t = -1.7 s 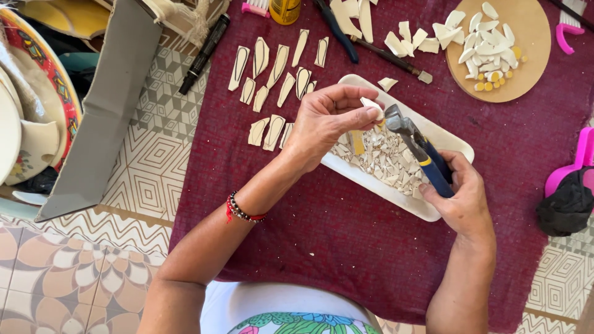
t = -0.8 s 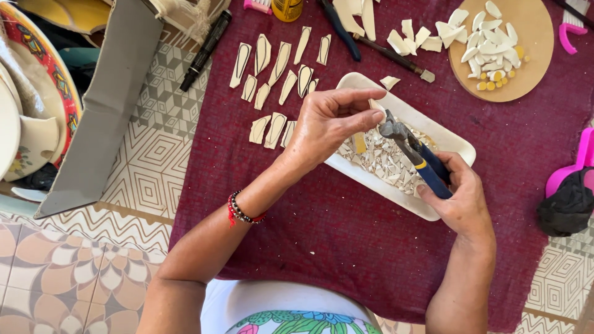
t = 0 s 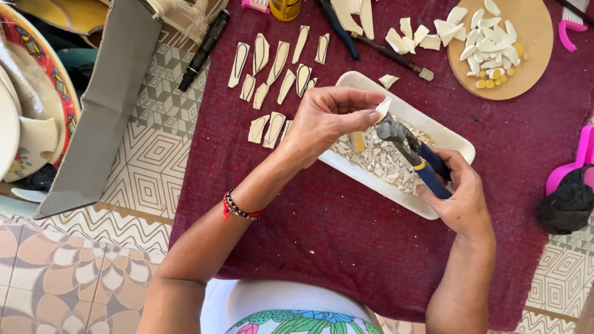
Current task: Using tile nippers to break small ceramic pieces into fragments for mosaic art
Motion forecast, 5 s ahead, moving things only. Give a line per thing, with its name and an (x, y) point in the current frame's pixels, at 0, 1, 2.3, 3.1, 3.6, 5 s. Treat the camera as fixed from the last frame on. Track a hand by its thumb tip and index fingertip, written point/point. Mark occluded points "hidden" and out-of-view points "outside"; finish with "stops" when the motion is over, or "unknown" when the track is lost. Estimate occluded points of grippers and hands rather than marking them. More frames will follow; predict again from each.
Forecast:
blue-handled tile nippers: (413, 154) (414, 156) (575, 130) (476, 137) (443, 131) (419, 144)
small white ceramic petal piece: (382, 109) (385, 114) (516, 9) hidden hidden hidden
white ceramic piece with marker outline: (257, 128) (257, 128) (257, 128) (257, 128) (265, 130) (374, 87)
left hand: (379, 117)/(383, 101) (382, 121)/(385, 107) (478, 28)/(515, 0) (233, 132)/(243, 112) (262, 135)/(254, 132) (375, 106)/(372, 80)
right hand: (417, 187)/(429, 154) (418, 186)/(427, 157) (496, 167)/(505, 149) (425, 184)/(425, 161) (405, 178)/(406, 151) (412, 180)/(428, 155)

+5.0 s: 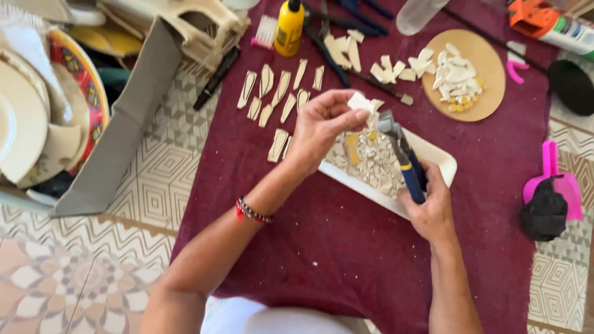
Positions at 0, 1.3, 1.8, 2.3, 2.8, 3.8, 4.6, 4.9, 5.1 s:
white ceramic piece with marker outline: (361, 104) (366, 109) (364, 108) (359, 111) (370, 116) (373, 119) (374, 121) (375, 119) (371, 116)
left hand: (364, 113)/(359, 95) (370, 118)/(365, 104) (370, 117)/(364, 101) (363, 117)/(350, 111) (365, 117)/(361, 111) (370, 121)/(367, 111) (371, 122)/(368, 111) (370, 119)/(368, 110) (366, 118)/(364, 106)
right hand: (401, 189)/(413, 166) (401, 191)/(409, 170) (403, 190)/(410, 178) (402, 189)/(413, 170) (402, 190)/(414, 168) (400, 191)/(411, 168) (402, 192)/(410, 174) (401, 191)/(408, 178) (403, 190)/(411, 172)

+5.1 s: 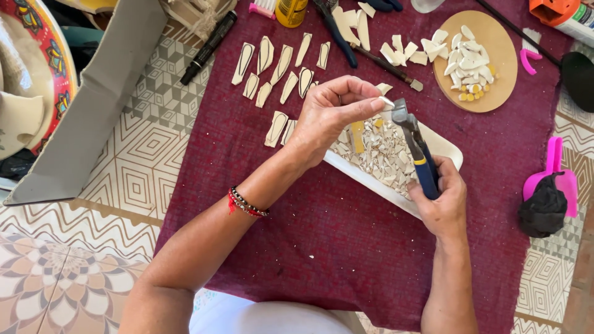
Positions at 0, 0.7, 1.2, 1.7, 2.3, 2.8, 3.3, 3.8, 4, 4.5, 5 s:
white ceramic piece with marker outline: (384, 102) (388, 108) (391, 108) (392, 109) (392, 108) (392, 109) (394, 110) (390, 105) (390, 105) (391, 108) (392, 110)
left hand: (382, 104)/(380, 91) (385, 109)/(386, 93) (387, 112)/(386, 96) (388, 114)/(388, 97) (389, 112)/(388, 94) (388, 114)/(387, 97) (390, 114)/(390, 97) (384, 109)/(387, 88) (383, 110)/(386, 89) (384, 112)/(388, 93) (384, 115)/(389, 97)

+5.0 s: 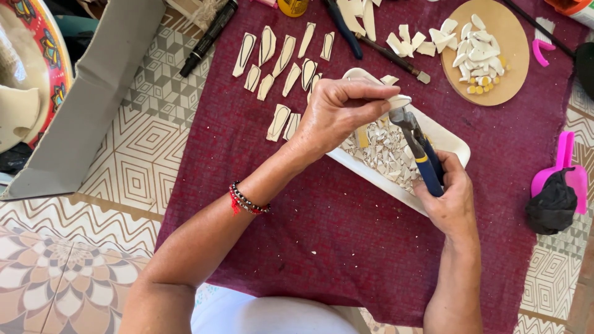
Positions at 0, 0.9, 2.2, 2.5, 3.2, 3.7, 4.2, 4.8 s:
blue-handled tile nippers: (419, 148) (419, 148) (416, 153) (416, 153) (381, 200) (331, 223) (493, 136) (433, 142)
white ceramic piece with marker outline: (398, 102) (397, 96) (399, 105) (399, 106) (366, 75) (373, 74) (393, 108) (378, 97)
left hand: (389, 107)/(395, 89) (390, 104)/(394, 81) (388, 110)/(398, 92) (390, 112)/(399, 95) (358, 78)/(360, 69) (366, 85)/(365, 77) (388, 112)/(395, 98) (390, 109)/(388, 89)
right hand: (414, 183)/(425, 160) (411, 177)/(423, 162) (413, 183)/(423, 161) (417, 184)/(422, 161) (366, 225)/(376, 208) (345, 227)/(348, 210) (438, 165)/(448, 160) (413, 173)/(426, 162)

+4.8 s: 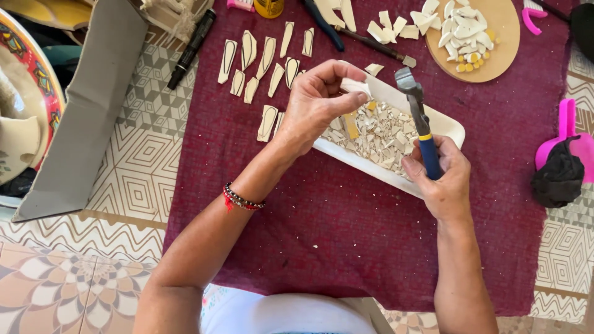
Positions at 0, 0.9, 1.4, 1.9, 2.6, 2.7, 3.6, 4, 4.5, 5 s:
blue-handled tile nippers: (421, 125) (406, 131) (406, 133) (404, 135) (405, 137) (413, 131) (402, 137) (402, 138) (398, 138) (404, 137)
white ceramic piece with marker outline: (355, 87) (372, 91) (372, 96) (371, 99) (370, 100) (370, 99) (370, 97) (370, 99) (366, 92) (368, 91)
left hand: (368, 98)/(364, 79) (370, 91)/(370, 78) (371, 102)/(374, 90) (367, 103)/(372, 93) (367, 103)/(371, 95) (367, 103)/(371, 93) (369, 102)/(367, 89) (371, 104)/(369, 93) (364, 96)/(361, 80) (365, 101)/(361, 76)

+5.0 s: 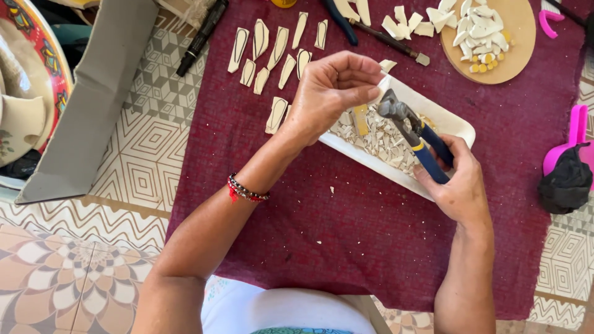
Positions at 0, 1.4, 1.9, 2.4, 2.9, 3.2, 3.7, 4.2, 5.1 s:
white ceramic piece with marker outline: (383, 86) (383, 86) (382, 88) (385, 90) (386, 91) (385, 91) (387, 92) (365, 67) (358, 62)
left hand: (380, 96)/(377, 70) (381, 92)/(377, 68) (380, 94)/(375, 67) (385, 96)/(383, 71) (386, 99)/(382, 73) (385, 99)/(384, 71) (385, 100)/(384, 69) (362, 77)/(363, 48) (357, 65)/(349, 49)
right hand: (416, 169)/(431, 139) (413, 167)/(425, 153) (415, 171)/(429, 142) (412, 172)/(425, 144) (414, 172)/(424, 145) (416, 173)/(424, 146) (423, 178)/(425, 147) (415, 163)/(429, 155) (376, 173)/(390, 164)

